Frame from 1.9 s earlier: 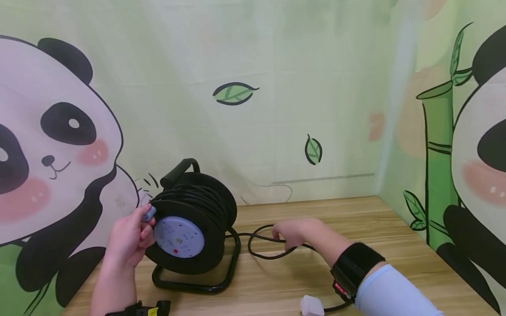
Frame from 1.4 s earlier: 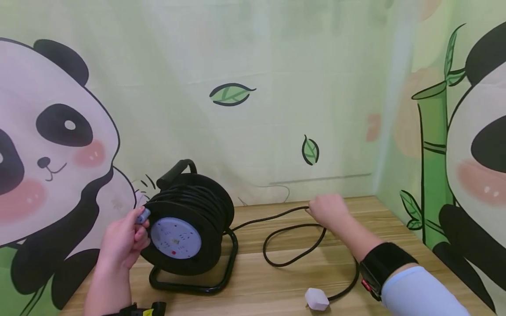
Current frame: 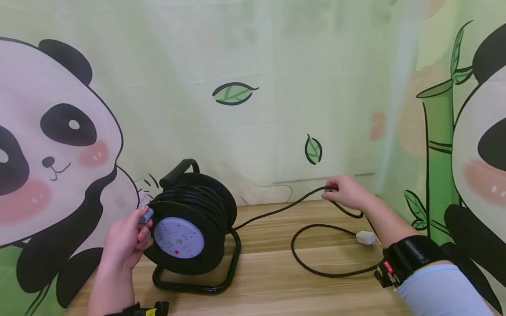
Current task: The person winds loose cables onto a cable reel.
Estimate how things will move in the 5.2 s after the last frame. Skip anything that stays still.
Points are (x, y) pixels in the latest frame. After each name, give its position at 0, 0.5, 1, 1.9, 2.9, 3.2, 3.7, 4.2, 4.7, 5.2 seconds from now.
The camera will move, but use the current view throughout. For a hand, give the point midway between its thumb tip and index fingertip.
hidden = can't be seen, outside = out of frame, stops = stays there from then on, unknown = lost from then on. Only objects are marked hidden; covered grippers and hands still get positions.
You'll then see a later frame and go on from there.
black power cable with white plug: (338, 207) (372, 202) (370, 185) (368, 183) (359, 195) (352, 199) (341, 201) (330, 204) (319, 214) (309, 249)
left hand: (154, 210) (154, 210) (153, 210) (155, 209) (180, 210) (190, 214) (209, 220) (218, 229) (223, 243) (221, 255)
right hand: (316, 193) (351, 179) (361, 185) (355, 185) (338, 198) (331, 201) (322, 203) (312, 206) (296, 211) (280, 216)

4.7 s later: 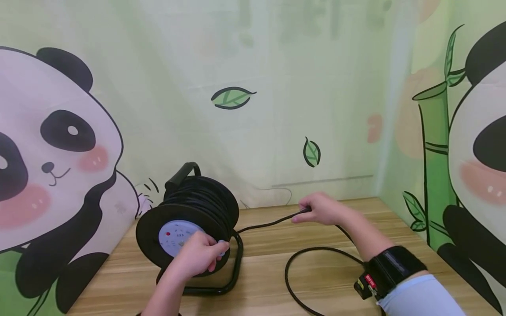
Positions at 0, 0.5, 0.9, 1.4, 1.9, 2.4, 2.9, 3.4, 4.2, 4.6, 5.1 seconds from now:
black power cable with white plug: (318, 216) (308, 251) (301, 252) (296, 254) (289, 255) (280, 256) (272, 257) (269, 256) (338, 216) (334, 193) (353, 188)
left hand: (222, 246) (220, 259) (217, 264) (210, 266) (200, 270) (190, 272) (177, 269) (172, 267) stops
right hand: (296, 213) (279, 218) (270, 222) (262, 227) (254, 229) (245, 228) (239, 233) (245, 231) (302, 204) (325, 194) (341, 190)

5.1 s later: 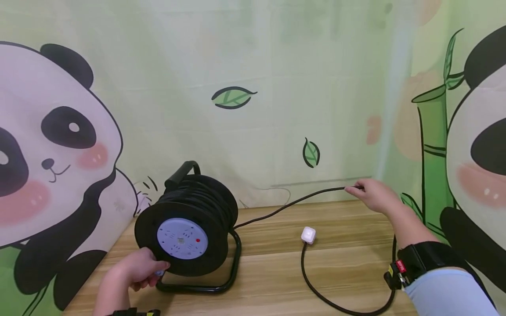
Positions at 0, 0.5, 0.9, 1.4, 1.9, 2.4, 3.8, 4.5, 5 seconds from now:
black power cable with white plug: (352, 189) (349, 195) (341, 202) (333, 208) (319, 211) (306, 213) (264, 219) (243, 233) (256, 222)
left hand: (167, 265) (160, 258) (154, 250) (150, 239) (152, 225) (157, 214) (202, 216) (219, 240) (220, 241)
right hand: (339, 190) (338, 196) (334, 202) (324, 209) (311, 211) (297, 214) (253, 218) (239, 229) (249, 220)

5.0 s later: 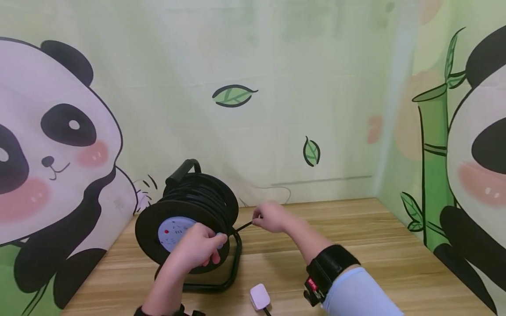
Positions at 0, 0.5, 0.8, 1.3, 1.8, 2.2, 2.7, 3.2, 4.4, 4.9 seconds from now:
black power cable with white plug: (257, 220) (291, 203) (321, 189) (342, 184) (340, 185) (331, 192) (316, 197) (305, 201) (281, 213) (268, 218)
left hand: (220, 240) (221, 240) (221, 241) (221, 242) (222, 244) (223, 250) (216, 260) (207, 266) (177, 265) (162, 259)
right hand: (250, 218) (278, 205) (303, 193) (333, 184) (331, 186) (321, 193) (306, 198) (295, 202) (268, 214) (255, 218)

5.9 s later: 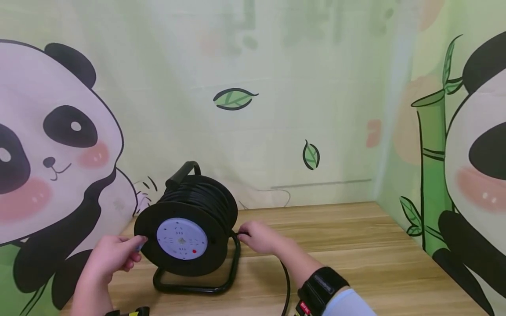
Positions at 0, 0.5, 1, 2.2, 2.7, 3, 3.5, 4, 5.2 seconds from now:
black power cable with white plug: (286, 276) (286, 276) (294, 260) (289, 219) (287, 219) (285, 220) (275, 222) (265, 220) (258, 230)
left hand: (152, 238) (152, 236) (152, 235) (151, 234) (151, 233) (151, 230) (158, 214) (172, 208) (208, 224)
right hand: (237, 232) (239, 232) (251, 226) (316, 210) (315, 210) (312, 212) (292, 217) (279, 219) (255, 229)

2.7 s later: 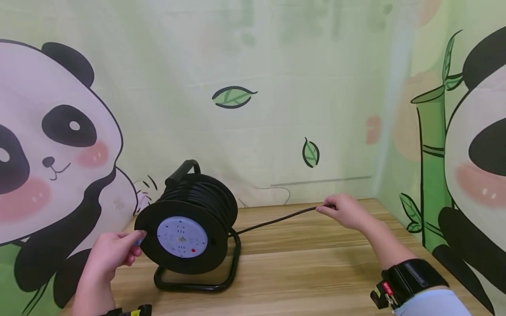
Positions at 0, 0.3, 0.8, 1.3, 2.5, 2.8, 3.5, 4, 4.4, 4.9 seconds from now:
black power cable with white plug: (287, 217) (285, 218) (275, 220) (265, 218) (258, 228) (250, 230) (232, 247) (230, 257) hidden hidden
left hand: (152, 232) (151, 229) (158, 213) (172, 207) (208, 223) (217, 232) (219, 255) (220, 256) (220, 257) (216, 261)
right hand: (315, 208) (312, 209) (292, 215) (279, 217) (255, 227) (248, 229) (229, 242) (232, 243) (238, 223) (273, 211)

